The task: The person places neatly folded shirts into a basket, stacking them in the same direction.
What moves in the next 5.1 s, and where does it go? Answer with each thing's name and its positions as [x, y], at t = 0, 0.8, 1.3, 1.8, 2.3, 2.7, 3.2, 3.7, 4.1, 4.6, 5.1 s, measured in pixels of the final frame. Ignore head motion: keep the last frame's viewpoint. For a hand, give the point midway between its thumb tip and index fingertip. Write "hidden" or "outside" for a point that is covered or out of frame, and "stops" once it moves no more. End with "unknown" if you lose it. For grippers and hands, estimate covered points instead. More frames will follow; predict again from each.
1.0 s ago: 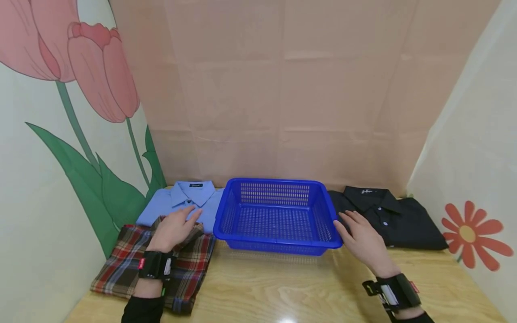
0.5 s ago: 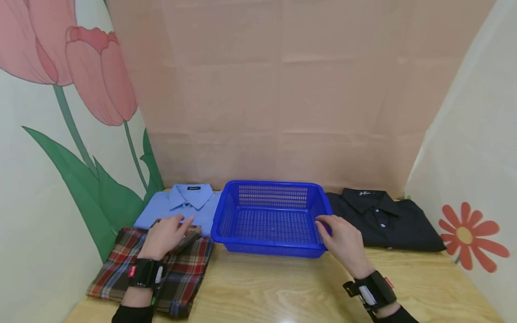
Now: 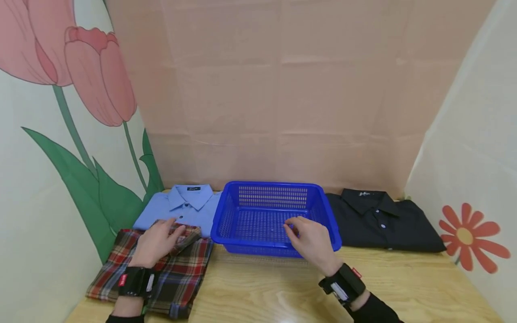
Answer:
folded red plaid shirt: [155, 267] [155, 267] [155, 267] [155, 267] [155, 267] [155, 267] [156, 266] [156, 266] [154, 266] [151, 257] [156, 240]
left hand: [194, 226] [171, 228] [155, 238] [142, 247] [141, 251] [140, 252] [143, 252] [135, 259] [135, 263] [131, 254] [134, 241]
right hand: [298, 227] [265, 250] [246, 269] [236, 284] [219, 284] [215, 281] [206, 273] [198, 271] [190, 266] [189, 256] [198, 238]

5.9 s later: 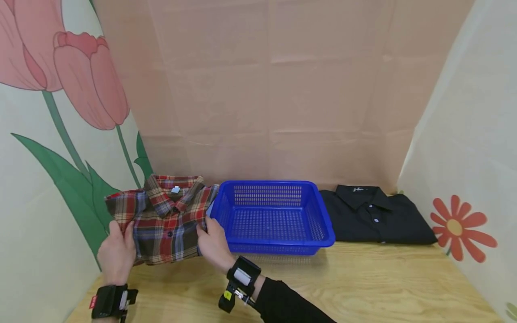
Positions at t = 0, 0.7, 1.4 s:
folded red plaid shirt: [164, 222] [192, 214] [200, 212]
left hand: [139, 228] [169, 217] [176, 215]
right hand: [210, 224] [237, 215] [249, 215]

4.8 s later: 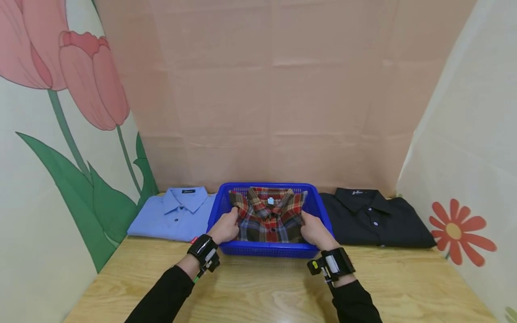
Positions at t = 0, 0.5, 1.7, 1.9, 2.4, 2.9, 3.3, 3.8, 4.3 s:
left hand: [251, 219] [250, 219] [267, 228] [266, 229] [266, 228] [259, 216] [243, 207] [228, 208] [217, 207]
right hand: [313, 218] [315, 223] [304, 232] [304, 233] [301, 230] [294, 215] [278, 220] [255, 223] [238, 227]

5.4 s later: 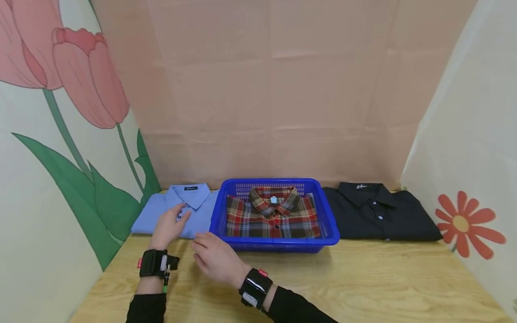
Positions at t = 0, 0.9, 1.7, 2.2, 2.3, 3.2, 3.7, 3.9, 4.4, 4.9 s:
folded light blue polo shirt: [179, 212] [179, 212] [179, 212] [176, 215] [176, 217] [176, 225] [177, 226] [177, 228] [177, 232] [176, 236]
left hand: [200, 208] [192, 218] [193, 225] [196, 231] [195, 232] [161, 229] [160, 233] stops
right hand: [204, 250] [213, 252] [213, 249] [213, 247] [213, 247] [214, 244] [218, 238] [217, 238] [218, 245] unknown

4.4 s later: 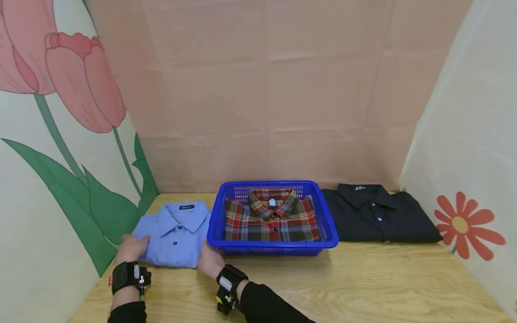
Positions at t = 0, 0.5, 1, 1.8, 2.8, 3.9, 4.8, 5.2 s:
folded light blue polo shirt: [174, 236] [174, 240] [174, 240] [169, 237] [168, 224] [182, 215] [195, 210] [197, 207]
left hand: [151, 239] [154, 238] [155, 236] [152, 230] [152, 220] [164, 213] [175, 209] [176, 208]

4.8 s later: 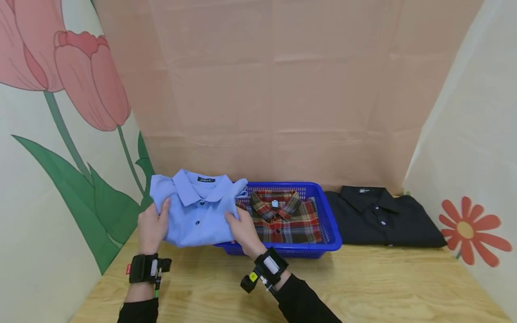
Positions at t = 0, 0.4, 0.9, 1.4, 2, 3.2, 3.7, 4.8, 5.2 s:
folded light blue polo shirt: [198, 210] [200, 207] [213, 205] [224, 204] [246, 205] [263, 208] [267, 211] [271, 216] [272, 217]
left hand: [177, 209] [179, 208] [193, 208] [204, 207] [234, 202] [249, 204] [252, 207] [255, 215] [251, 208]
right hand: [237, 211] [242, 213] [258, 213] [271, 209] [290, 203] [305, 206] [310, 209] [316, 220] [323, 207]

